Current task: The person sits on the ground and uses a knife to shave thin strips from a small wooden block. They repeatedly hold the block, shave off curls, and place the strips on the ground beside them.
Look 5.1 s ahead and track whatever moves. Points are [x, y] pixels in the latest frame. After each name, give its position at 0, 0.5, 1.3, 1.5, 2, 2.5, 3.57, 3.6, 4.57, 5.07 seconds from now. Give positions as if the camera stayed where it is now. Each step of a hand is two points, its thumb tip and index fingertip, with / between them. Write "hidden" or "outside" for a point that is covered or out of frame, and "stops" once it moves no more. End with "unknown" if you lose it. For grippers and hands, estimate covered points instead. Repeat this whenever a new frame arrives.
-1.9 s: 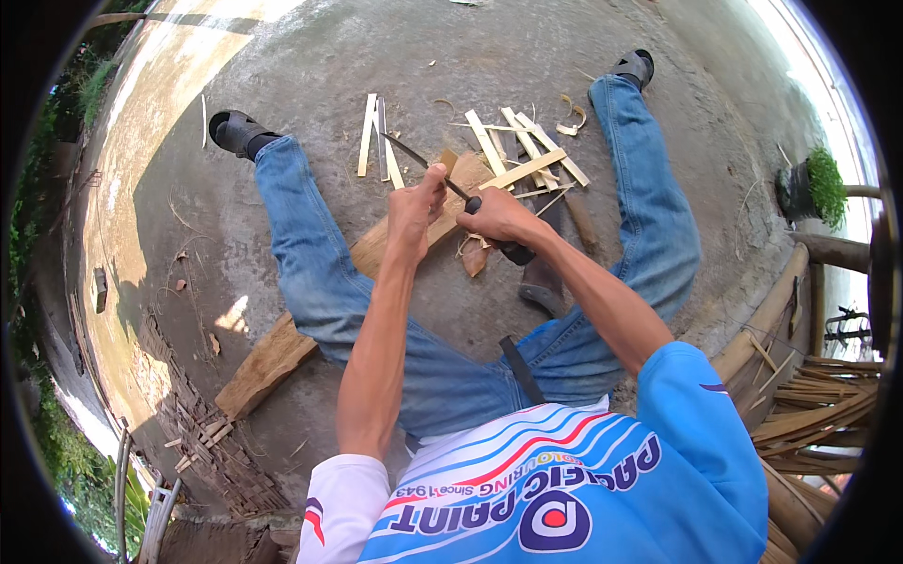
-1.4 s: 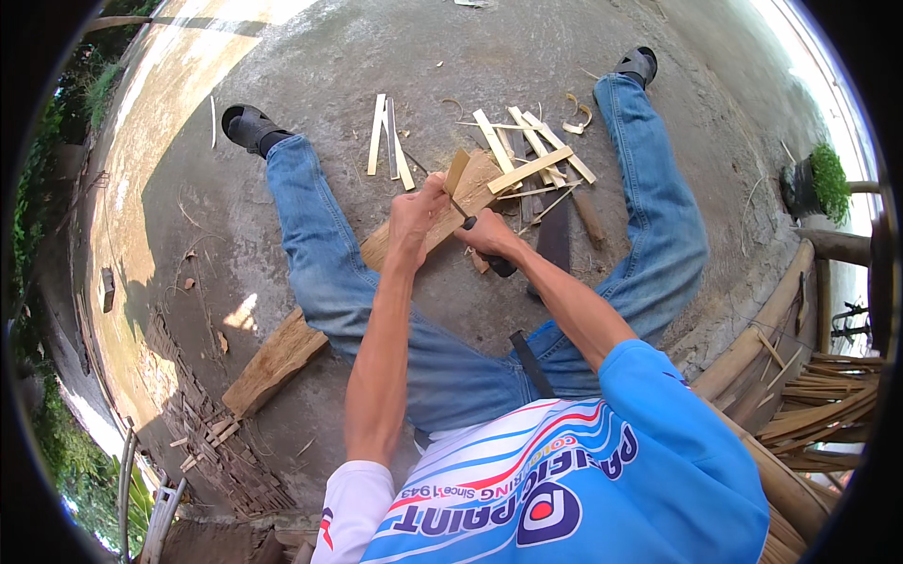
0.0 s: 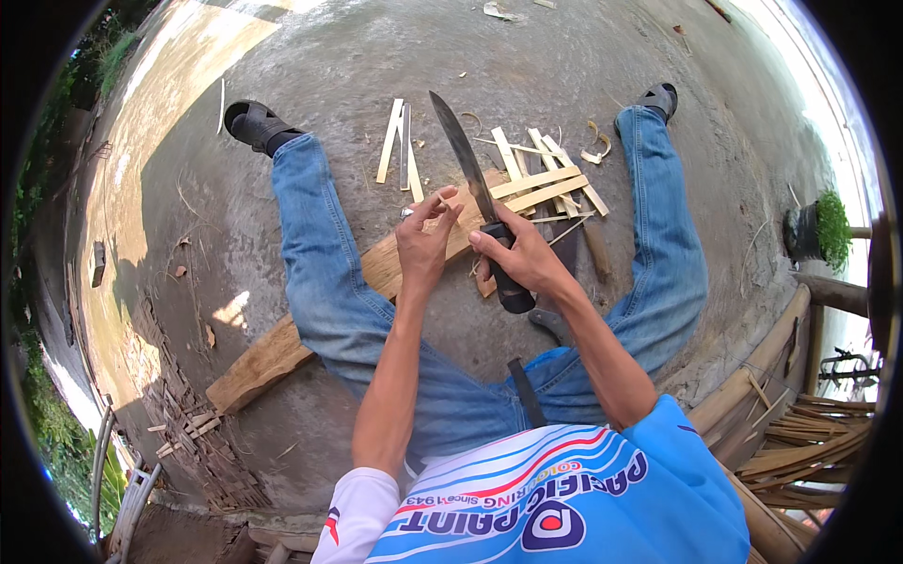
black-handled knife: [481, 200] [470, 215] [472, 213] [473, 216] [470, 218] [476, 212] [473, 202] [473, 219] [481, 211] [478, 220]
short bamboo slat: [446, 203] [453, 210] [456, 210] [457, 213] [457, 215] [460, 208] [449, 200] [464, 216] [471, 201] [463, 205]
left hand: [460, 208]/[451, 191] [465, 213]/[461, 193] [466, 213]/[463, 194] [467, 216]/[465, 197] [467, 228]/[463, 207] [472, 218]/[464, 199] [400, 236]/[397, 227] [402, 234]/[397, 226] [471, 184]/[469, 205] [461, 198]/[465, 214]
right hand: [475, 236]/[473, 202] [486, 222]/[475, 255] [485, 222]/[467, 235] [483, 230]/[468, 206] [486, 228]/[467, 219] [491, 222]/[473, 219] [481, 231]/[467, 206] [484, 229]/[470, 207] [477, 241]/[477, 198] [482, 255]/[483, 225]

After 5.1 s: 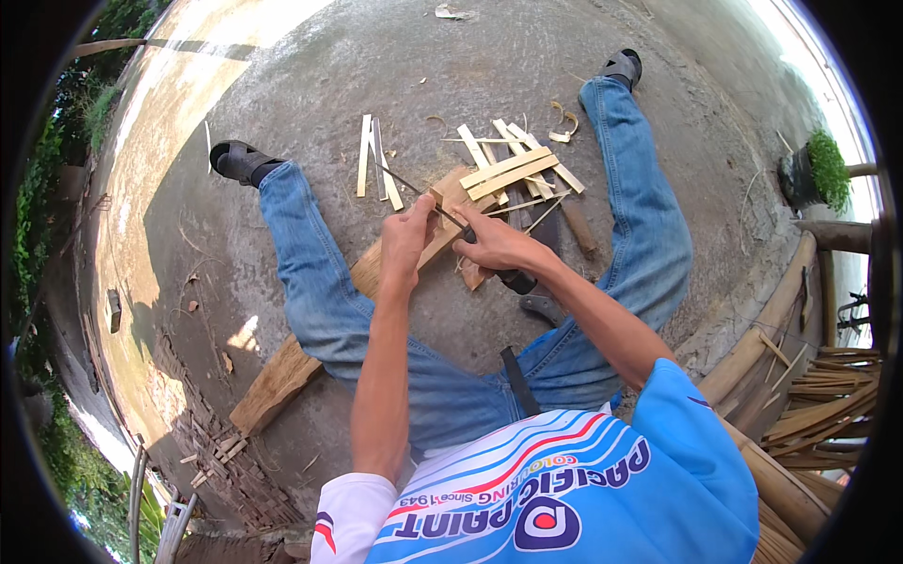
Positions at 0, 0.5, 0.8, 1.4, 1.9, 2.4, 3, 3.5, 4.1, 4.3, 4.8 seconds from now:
black-handled knife: [450, 217] [456, 219] [463, 223] [457, 233] [464, 233] [463, 239] [399, 264] [408, 271] [433, 260] [418, 261] [426, 262]
short bamboo slat: [432, 204] [438, 216] [441, 227] [421, 214] [441, 190] [375, 222] stops
thin pale bamboo strip: hidden hidden [464, 197] [441, 191] [451, 175] [468, 157] stops
left hand: [427, 198]/[437, 213] [424, 220]/[441, 238] [424, 238]/[444, 254] [438, 205]/[419, 188] [464, 177]/[451, 178] [339, 216]/[337, 201] [355, 229]/[345, 220] stops
right hand: [457, 249]/[457, 221] [469, 246]/[481, 242] [469, 248]/[488, 254] [465, 256]/[475, 250] [473, 249]/[487, 244] [461, 261]/[476, 254] [405, 284]/[418, 281] [412, 291]/[431, 297] [433, 278]/[449, 283] [427, 283]/[446, 284] [439, 275]/[456, 283]

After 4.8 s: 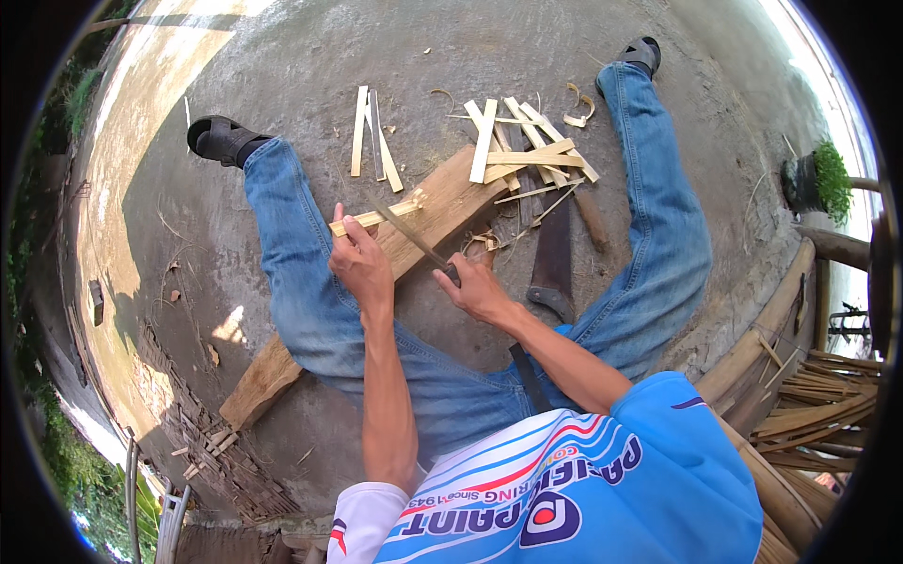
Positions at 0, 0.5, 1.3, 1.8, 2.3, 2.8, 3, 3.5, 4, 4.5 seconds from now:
black-handled knife: [427, 251] [411, 256] [424, 246] [414, 249] [418, 256] [421, 257] [432, 250] [441, 246] [434, 245] [458, 236]
short bamboo slat: [374, 217] [372, 218] [373, 215] [376, 214] [378, 216] [377, 218] [376, 215] [376, 214] [377, 214] [355, 213]
left hand: [348, 220]/[343, 208] [346, 218]/[338, 206] [349, 220]/[343, 205] [354, 216]/[348, 203] [353, 216]/[344, 203] [353, 217]/[348, 202] [352, 217]/[348, 201] [352, 212]/[346, 197] [354, 213]/[347, 199] [311, 235]/[319, 219]
right hand: [442, 266]/[459, 273] [418, 281]/[439, 283] [439, 257]/[457, 263] [425, 276]/[445, 280] [434, 274]/[452, 277] [434, 273]/[452, 276] [436, 272]/[455, 278] [442, 265]/[463, 274] [442, 269]/[461, 268] [451, 245]/[459, 268]

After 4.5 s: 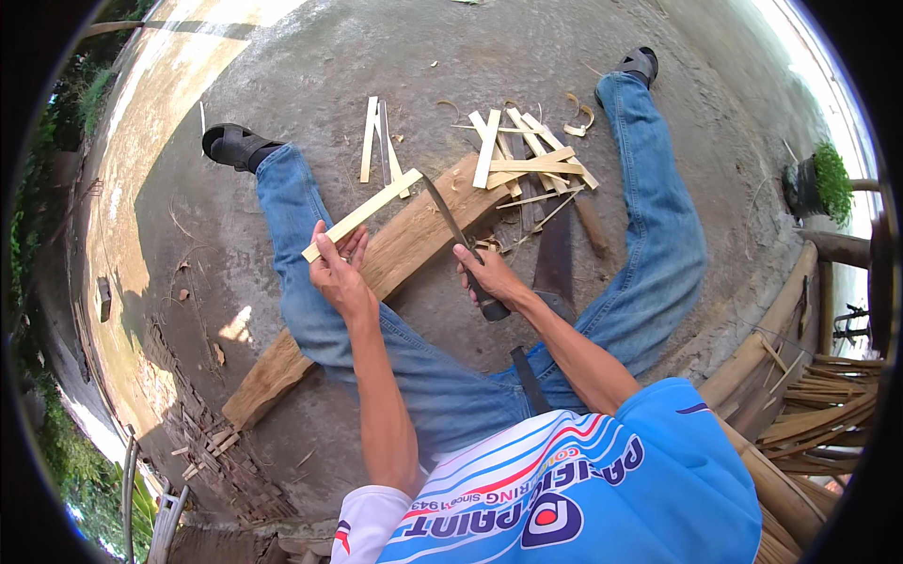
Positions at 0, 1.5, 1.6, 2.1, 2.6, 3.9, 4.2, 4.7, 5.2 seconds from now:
black-handled knife: [461, 240] [398, 262] [399, 261] [408, 264] [427, 261] [436, 255] [436, 257] [444, 252] [446, 253]
short bamboo slat: [363, 214] [393, 233] stops
left hand: [319, 233]/[327, 220] [352, 237]/[373, 258] [353, 234]/[376, 255] [349, 227]/[378, 253] [347, 232]/[375, 260] [343, 225]/[367, 255] [340, 232]/[365, 260] [349, 230]/[373, 257] [349, 227]/[375, 254]
right hand: [454, 248]/[462, 272] [405, 286]/[418, 291] [402, 284]/[412, 285] [420, 291]/[438, 294] [425, 288]/[442, 298] [439, 281]/[455, 286] [440, 287]/[455, 290] [446, 277]/[461, 288] [447, 283]/[462, 293]

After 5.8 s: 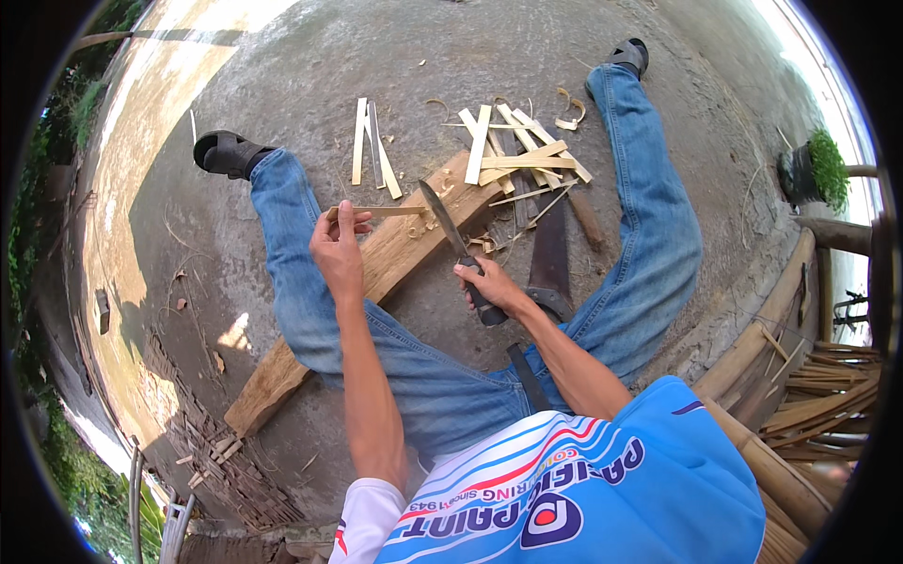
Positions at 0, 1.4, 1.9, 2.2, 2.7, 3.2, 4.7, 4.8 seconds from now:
black-handled knife: [457, 244] [430, 258] [432, 252] [436, 250] [447, 245] [449, 250] [448, 253] [441, 253]
short bamboo slat: [381, 211] [374, 230] [376, 226] [376, 225] [376, 226] [375, 225] [375, 232] [372, 232]
left hand: [343, 199]/[357, 212] [337, 232]/[363, 251] [340, 228]/[361, 248] [341, 231]/[364, 249] [346, 229]/[366, 249] stops
right hand: [455, 267]/[459, 277] [431, 279]/[450, 279] [432, 272]/[451, 278] [440, 272]/[458, 274] [444, 260]/[461, 268] [450, 267]/[465, 267] [441, 274]/[458, 282] [440, 276]/[457, 284]

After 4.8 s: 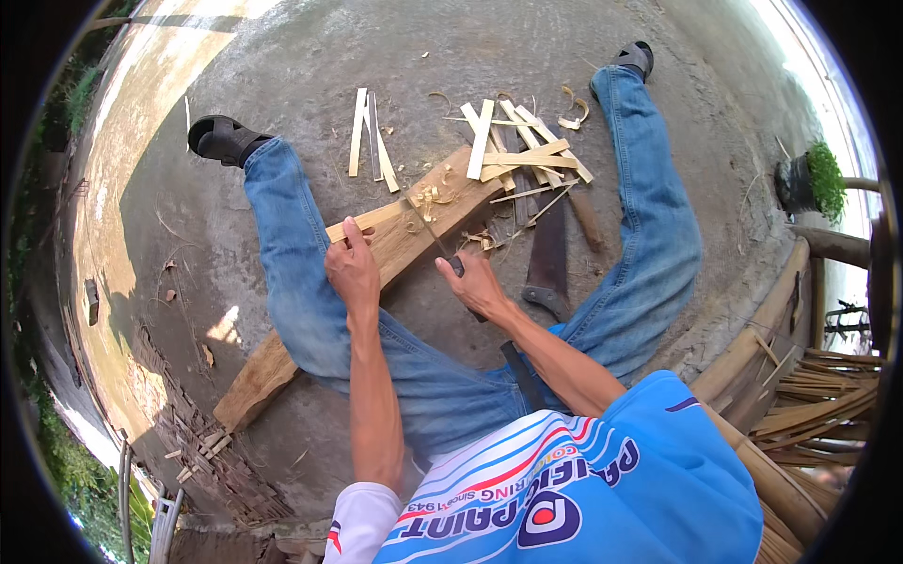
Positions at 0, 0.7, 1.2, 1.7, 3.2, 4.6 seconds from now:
black-handled knife: [439, 244] [438, 167] [382, 176] [408, 261] [414, 260] [417, 252]
short bamboo slat: [370, 220] [424, 203] [391, 198] [368, 216] stops
left hand: [350, 216]/[367, 232] [378, 235]/[412, 236] [381, 182]/[376, 177] [332, 218]/[342, 234] [327, 229]/[339, 243] [331, 226]/[342, 241]
right hand: [437, 267]/[454, 276] [418, 204]/[423, 209] [409, 228]/[423, 205] [409, 279]/[428, 290] [413, 275]/[432, 289] [428, 271]/[447, 275]

